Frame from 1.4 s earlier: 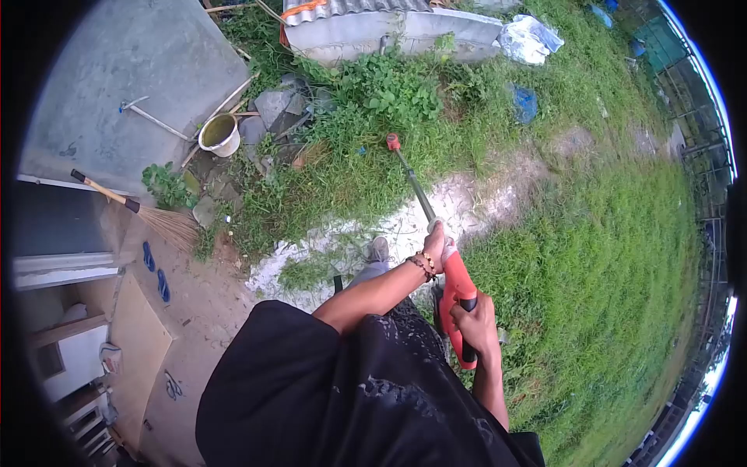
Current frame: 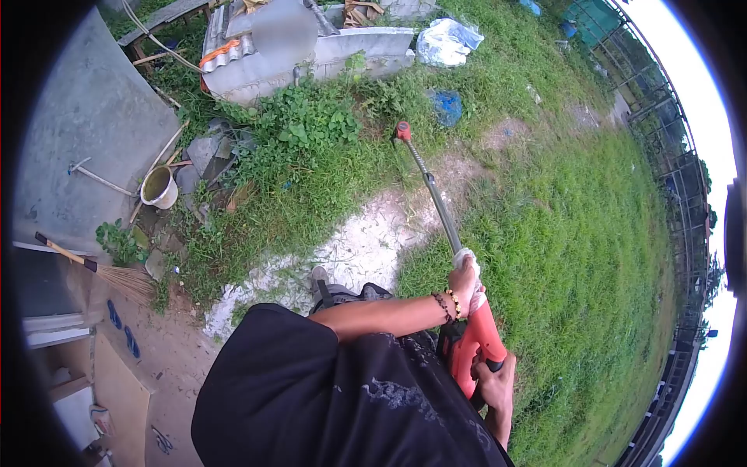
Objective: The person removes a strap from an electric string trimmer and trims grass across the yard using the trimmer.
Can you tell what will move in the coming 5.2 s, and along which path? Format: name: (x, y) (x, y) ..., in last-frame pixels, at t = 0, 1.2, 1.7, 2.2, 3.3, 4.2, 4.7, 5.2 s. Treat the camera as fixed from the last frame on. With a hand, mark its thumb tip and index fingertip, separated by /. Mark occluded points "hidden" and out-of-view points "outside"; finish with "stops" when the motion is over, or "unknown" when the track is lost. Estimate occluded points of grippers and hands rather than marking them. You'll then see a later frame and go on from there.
red electric string trimmer: (463, 259) (422, 224) (399, 253) (412, 190) (406, 256) (434, 263) (455, 256) (459, 252)
black strap: hidden hidden (289, 83) (329, 27) (299, 114) (239, 274) (253, 333) hidden
left hand: (469, 253)/(475, 268) (406, 186)/(419, 199) (411, 238)/(407, 250) (433, 276)/(434, 280) (291, 116)/(283, 141) (226, 303)/(234, 308) (228, 324)/(229, 330) (141, 205)/(145, 207)
right hand: (478, 365)/(479, 359) (474, 381)/(476, 374) (468, 383)/(473, 371) (417, 201)/(408, 226) (423, 290)/(423, 298) (434, 289)/(431, 300) (444, 288)/(437, 300) (445, 286)/(436, 299)

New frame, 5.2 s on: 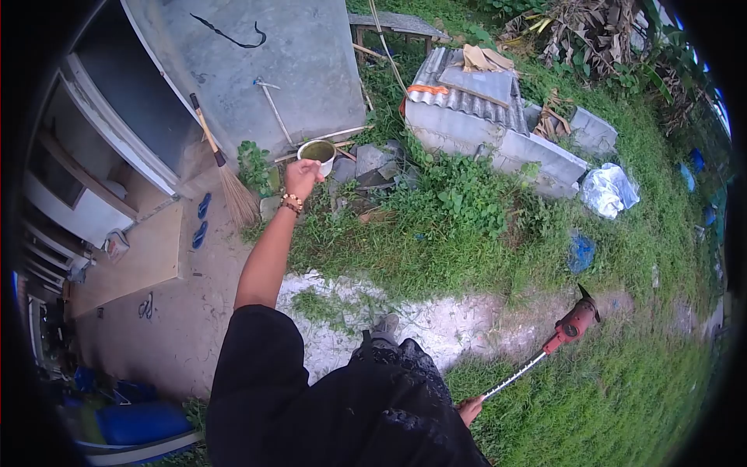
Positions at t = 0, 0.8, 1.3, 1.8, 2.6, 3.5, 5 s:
red electric string trimmer: (514, 377) (529, 326) (502, 317) (481, 302) (426, 369) (449, 324) (529, 300)
black strap: (232, 40) (267, 89) stops
left hand: (318, 164)/(319, 167) (494, 400)/(510, 380) (522, 361)/(517, 367) (505, 304)/(499, 317) (404, 335)/(404, 339) (418, 303)/(420, 308) (518, 283)/(518, 289)
right hand: (483, 396)/(469, 401) (518, 354)/(506, 367) (535, 338)/(530, 332) (483, 440)/(504, 428) (522, 462)/(522, 450) (538, 386)/(535, 374) (547, 354)/(551, 350)

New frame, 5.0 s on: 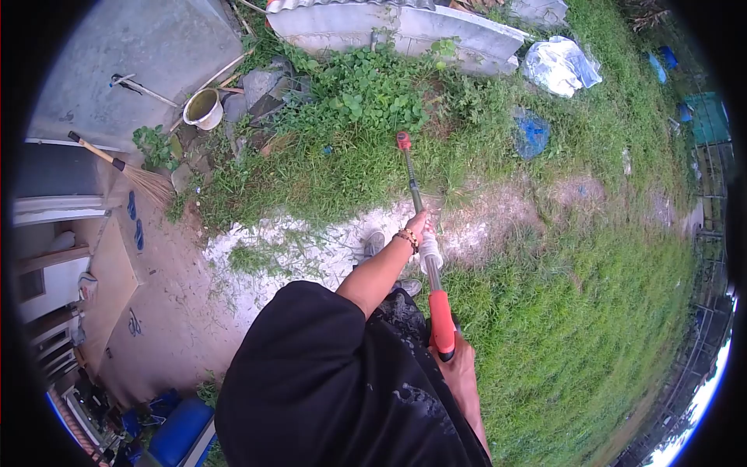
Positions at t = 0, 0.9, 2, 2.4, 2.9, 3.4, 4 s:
red electric string trimmer: (428, 245) (434, 261) (423, 291) (465, 283) (434, 270) (396, 256) (462, 253)
left hand: (426, 207)/(427, 215) (423, 225)/(427, 236) (401, 251)/(410, 264) (461, 244)/(462, 255) (420, 230)/(425, 244) (374, 219)/(382, 230) (460, 217)/(459, 226)
right hand: (432, 349)/(443, 339) (460, 363)/(466, 355) (471, 381)/(474, 372) (461, 373)/(469, 366) (452, 356)/(458, 348) (436, 329)/(439, 325) (453, 340)/(459, 335)

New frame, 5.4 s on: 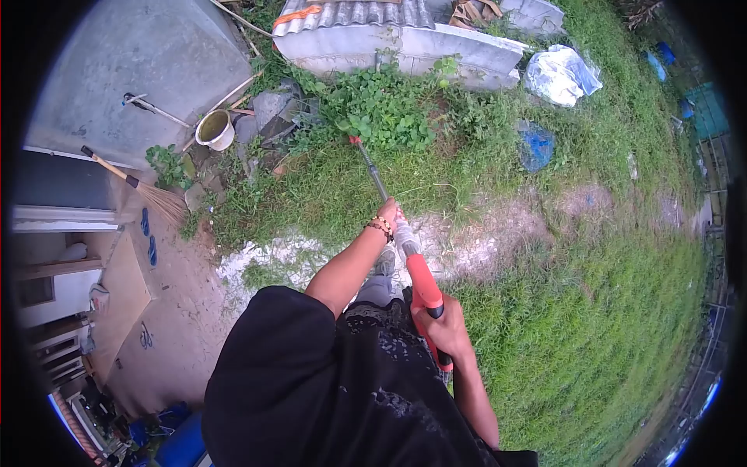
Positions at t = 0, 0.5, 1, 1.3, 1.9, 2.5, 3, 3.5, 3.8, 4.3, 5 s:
red electric string trimmer: (403, 230) (443, 247) (461, 253) (457, 261) (430, 255) (420, 252) (423, 250) (421, 245) (425, 246) (434, 251) (425, 248)
left hand: (392, 196)/(397, 205) (437, 210)/(440, 220) (458, 212)/(458, 225) (452, 214)/(454, 229) (416, 207)/(421, 222) (401, 207)/(407, 219) (404, 207)/(410, 220) (404, 205)/(410, 215) (409, 207)/(414, 218) (423, 212)/(426, 222) (410, 209)/(415, 220)
right hand: (420, 313)/(423, 307) (445, 330)/(449, 328) (454, 340)/(459, 336) (452, 362)/(460, 352) (446, 357)/(452, 344) (443, 348)/(448, 338) (441, 341)/(447, 333) (440, 334)/(446, 324) (441, 334)/(446, 326) (446, 335)/(451, 328) (445, 328)/(448, 326)

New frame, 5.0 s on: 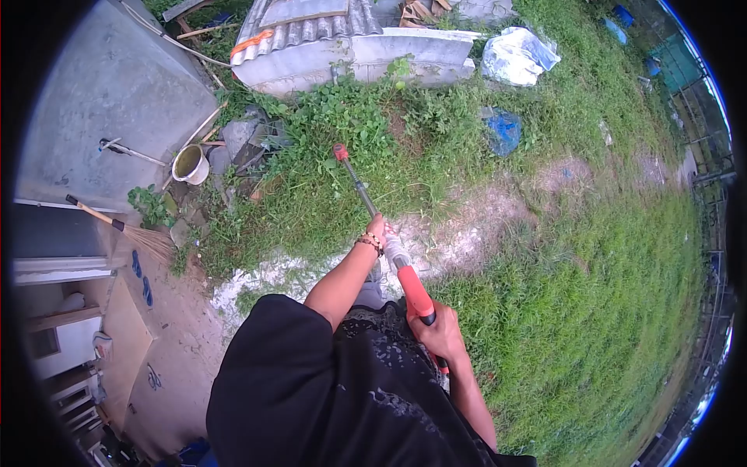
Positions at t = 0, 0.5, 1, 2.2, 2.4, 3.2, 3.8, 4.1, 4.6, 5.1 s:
red electric string trimmer: (392, 244) (391, 241) (397, 245) (416, 239) (404, 249) (534, 234) (564, 208) (556, 200) (569, 173) (583, 182)
left hand: (378, 211)/(383, 221) (377, 208)/(383, 218) (384, 213)/(389, 221) (404, 206)/(408, 216) (386, 215)/(393, 225) (510, 206)/(516, 217) (535, 180)/(541, 191) (510, 176)/(520, 184) (531, 155)/(539, 165) (559, 164)/(563, 175)
right hand: (417, 317)/(421, 314) (413, 313)/(416, 307) (419, 314)/(422, 309) (432, 310)/(436, 308) (435, 314)/(438, 308) (567, 290)/(567, 287) (597, 257)/(595, 255) (607, 239)/(603, 235) (614, 207)/(611, 204) (612, 218)/(611, 218)

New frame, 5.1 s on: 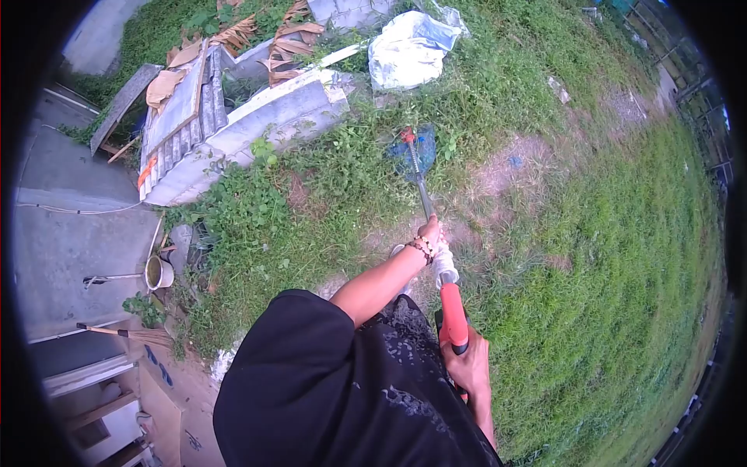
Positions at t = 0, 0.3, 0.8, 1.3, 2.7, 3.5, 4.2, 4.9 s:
red electric string trimmer: (441, 255) (397, 267) (358, 292) (363, 273) (349, 256) (335, 280) (408, 322) (463, 358)
blue mesh net: (414, 153) (414, 153) (414, 153) (414, 153) (414, 153) (414, 153) (385, 187) (400, 224)
left hand: (431, 213)/(438, 229) (381, 227)/(389, 238) (337, 252)/(347, 261) (354, 232)/(363, 244) (347, 218)/(353, 231) (323, 246)/(333, 256) (401, 273)/(411, 291) (456, 299)/(449, 316)
right hand: (449, 341)/(453, 336) (421, 349)/(428, 341) (391, 362)/(394, 354) (373, 354)/(379, 349) (352, 336)/(360, 330) (355, 354)/(360, 343) (416, 411)/(425, 403) (491, 461)/(499, 447)

